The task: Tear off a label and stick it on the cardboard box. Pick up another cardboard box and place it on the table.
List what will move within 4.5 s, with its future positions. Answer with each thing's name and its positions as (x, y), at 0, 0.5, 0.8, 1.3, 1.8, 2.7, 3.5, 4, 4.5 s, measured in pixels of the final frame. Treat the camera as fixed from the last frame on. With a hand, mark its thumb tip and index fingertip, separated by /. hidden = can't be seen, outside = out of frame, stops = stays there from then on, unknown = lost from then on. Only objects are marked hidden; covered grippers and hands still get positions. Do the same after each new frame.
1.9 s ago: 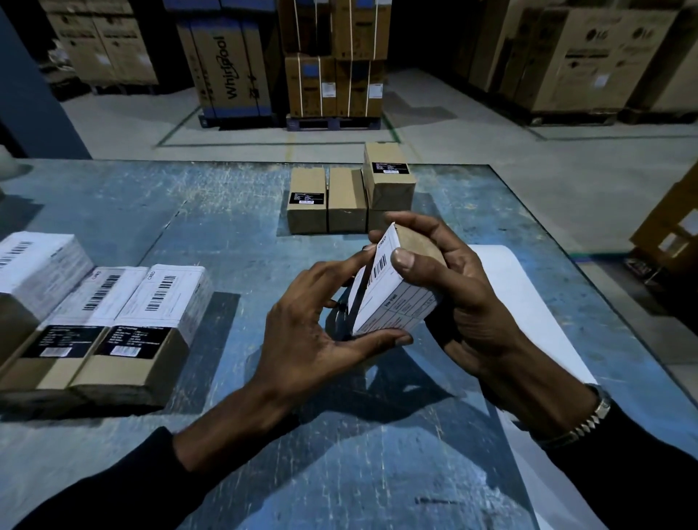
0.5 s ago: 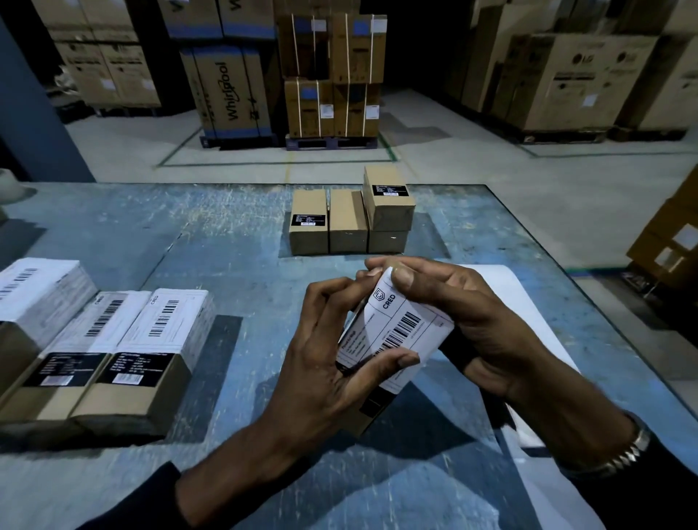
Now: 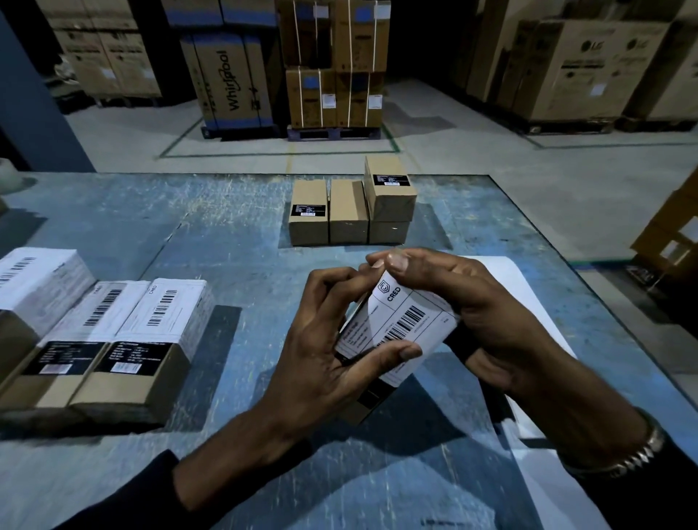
small cardboard box with shipping label: (386, 334) (389, 331) (380, 326) (363, 325) (334, 345) (177, 319) (56, 325) stops
left hand: (415, 341)/(385, 269) (396, 330)/(381, 271) (365, 314)/(375, 259) (368, 314)/(353, 264) (350, 390)/(351, 317) (190, 348)/(177, 280) (83, 356)/(63, 298) (216, 326)/(208, 277) (336, 331)/(332, 308)
right hand: (398, 267)/(373, 270) (409, 251)/(384, 269) (410, 254)/(388, 236) (416, 248)/(379, 268) (380, 278)/(369, 274) (338, 373)/(331, 351) (336, 369)/(329, 353) (335, 367)/(327, 353) (372, 308)/(359, 289)

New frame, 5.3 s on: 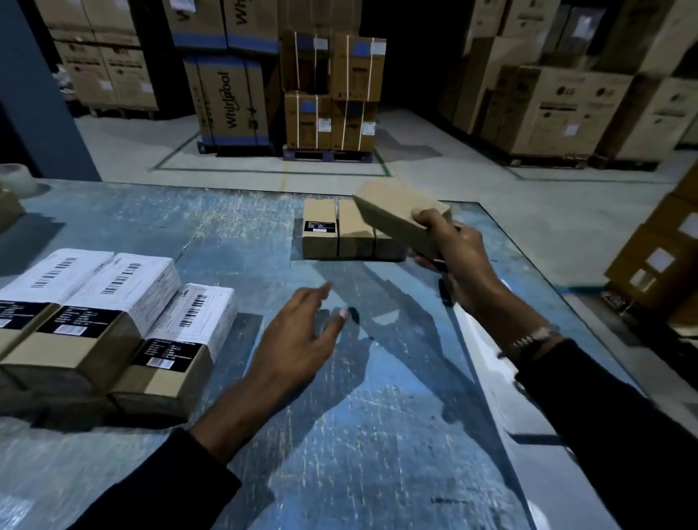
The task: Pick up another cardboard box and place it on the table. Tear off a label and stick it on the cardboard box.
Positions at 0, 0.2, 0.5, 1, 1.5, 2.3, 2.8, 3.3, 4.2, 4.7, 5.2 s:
small cardboard box with black sticker: (401, 216) (390, 291) (368, 331) (385, 337) (378, 343) (375, 361) (373, 369) stops
fan-folded strip of white labels: (507, 366) (507, 366) (507, 366) (507, 366) (507, 366) (507, 366) (507, 366) (528, 362) (481, 216) (447, 241) (448, 255)
left hand: (345, 306)/(332, 280) (344, 285)/(316, 246) (341, 278)/(352, 283) (375, 326)/(342, 278) (417, 344)/(368, 291) (356, 388)/(366, 328) (424, 370)/(410, 341) (551, 498)/(551, 480) (523, 385)/(523, 377) (523, 382)/(527, 378) (531, 385)/(535, 378)
right hand: (420, 212)/(418, 224) (431, 262)/(414, 274) (415, 341)/(396, 315) (409, 324)/(399, 312) (409, 294)/(401, 282) (426, 352)/(424, 334) (459, 290)/(448, 285) (572, 449)/(546, 380) (507, 161)/(502, 168) (461, 204)/(467, 210) (519, 304)/(512, 283)

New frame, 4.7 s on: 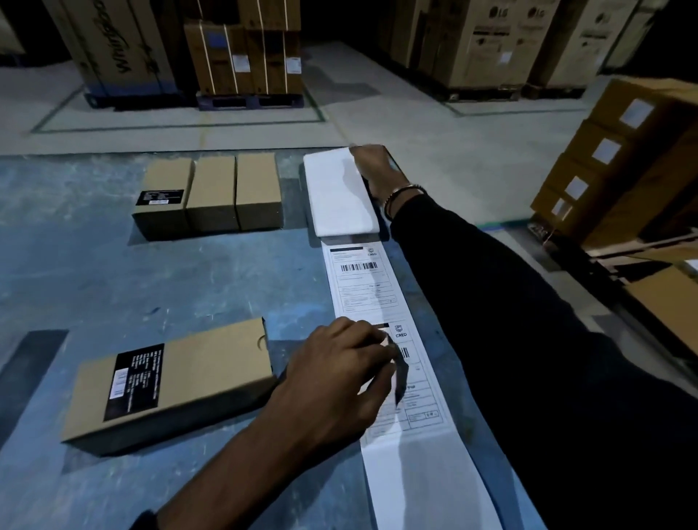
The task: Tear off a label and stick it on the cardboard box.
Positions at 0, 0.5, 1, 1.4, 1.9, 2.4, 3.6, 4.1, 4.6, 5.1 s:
fan-folded strip of white labels: (341, 197) (348, 236) stops
white barcode shipping label: (401, 380) (401, 380) (401, 380) (401, 380) (401, 380) (415, 448) (411, 437) (421, 406) (427, 385) (430, 363)
left hand: (388, 366)/(396, 358) (393, 370)/(404, 356) (360, 483)/(372, 450) outside outside outside outside outside (424, 529)/(403, 487) (422, 511)/(410, 509)
right hand: (351, 150)/(356, 157) (387, 273)/(384, 246) (412, 518)/(382, 462) outside/(423, 524) outside outside (443, 484)/(445, 490) (451, 409)/(457, 424) (452, 389)/(450, 393) (475, 354)/(478, 370)

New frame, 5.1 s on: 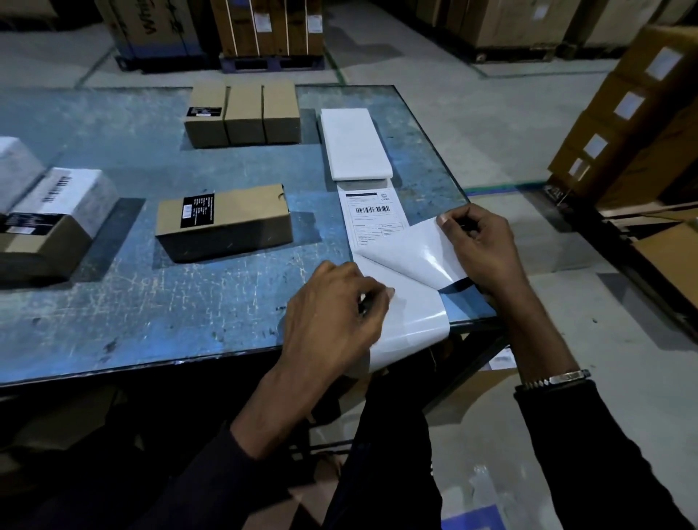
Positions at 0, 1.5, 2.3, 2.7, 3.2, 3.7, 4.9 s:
white barcode shipping label: (417, 254) (481, 220) (342, 195) (246, 238) (229, 214) (242, 198) (256, 207)
left hand: (387, 288)/(381, 294) (401, 284)/(372, 213) (251, 150)/(277, 207) (213, 184)/(219, 206) (188, 177)/(188, 162) (206, 148)/(212, 140) (236, 165)/(233, 145)
right hand: (442, 217)/(442, 226) (528, 203)/(514, 203) (370, 150)/(365, 168) (253, 209)/(260, 226) (202, 291)/(236, 194) (285, 230)/(293, 254) (294, 237)/(285, 248)

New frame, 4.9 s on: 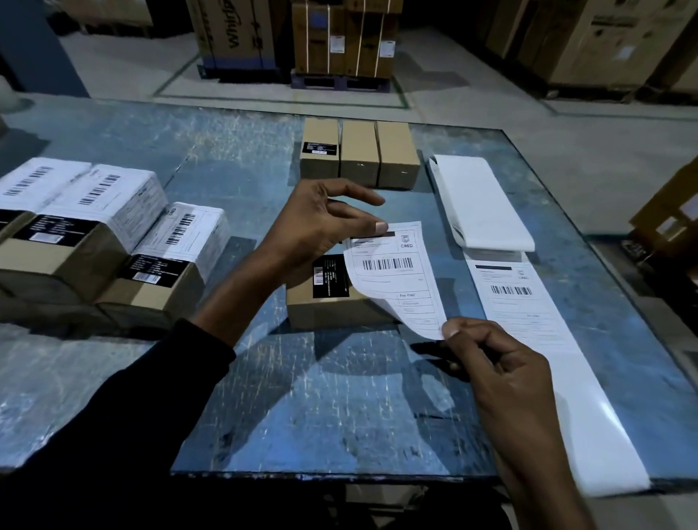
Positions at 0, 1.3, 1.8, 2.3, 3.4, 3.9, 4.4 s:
left hand: (381, 230)/(377, 204) (379, 236)/(374, 208) (378, 238)/(373, 210) (377, 240)/(373, 213) (370, 211)/(364, 195) (348, 194)/(353, 185) (358, 200)/(359, 193)
right hand: (447, 330)/(442, 347) (441, 335)/(439, 350) (442, 336)/(439, 343) (443, 336)/(441, 350) (538, 300)/(520, 305) (309, 293)/(333, 244) (377, 300)/(392, 244)

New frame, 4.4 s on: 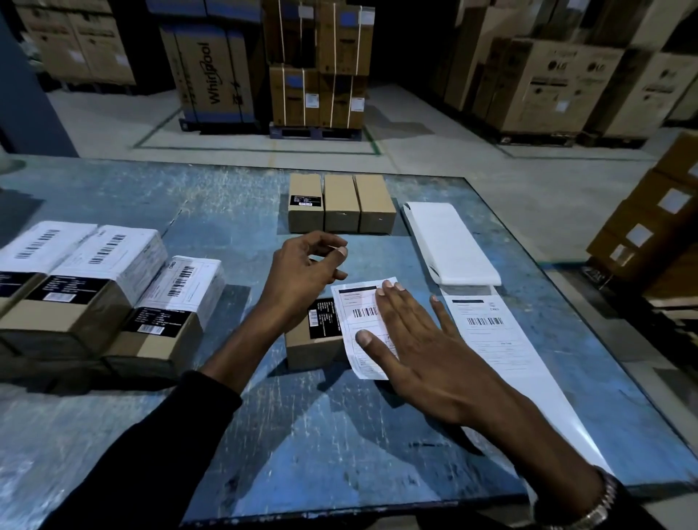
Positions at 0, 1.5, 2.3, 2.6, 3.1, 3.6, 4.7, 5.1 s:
small cardboard box with black sticker: (342, 330) (340, 329) (337, 330) (339, 331) (339, 331) (345, 331) (340, 250) (338, 255)
white barcode shipping label: (373, 326) (376, 315) (369, 329) (371, 329) (372, 328) (377, 327) (366, 259) (364, 260)
left hand: (344, 248)/(345, 242) (331, 328)/(338, 312) (336, 333)/(332, 328) (341, 340)/(349, 316) (335, 326)/(346, 314) (339, 342)/(342, 316) (350, 244)/(315, 227) (341, 242)/(312, 235)
right hand: (367, 337)/(376, 286) (332, 339)/(339, 291) (382, 323)/(390, 281) (390, 321)/(395, 280) (393, 310)/(409, 274) (401, 289)/(396, 274) (366, 248)/(381, 226) (374, 274)/(383, 221)

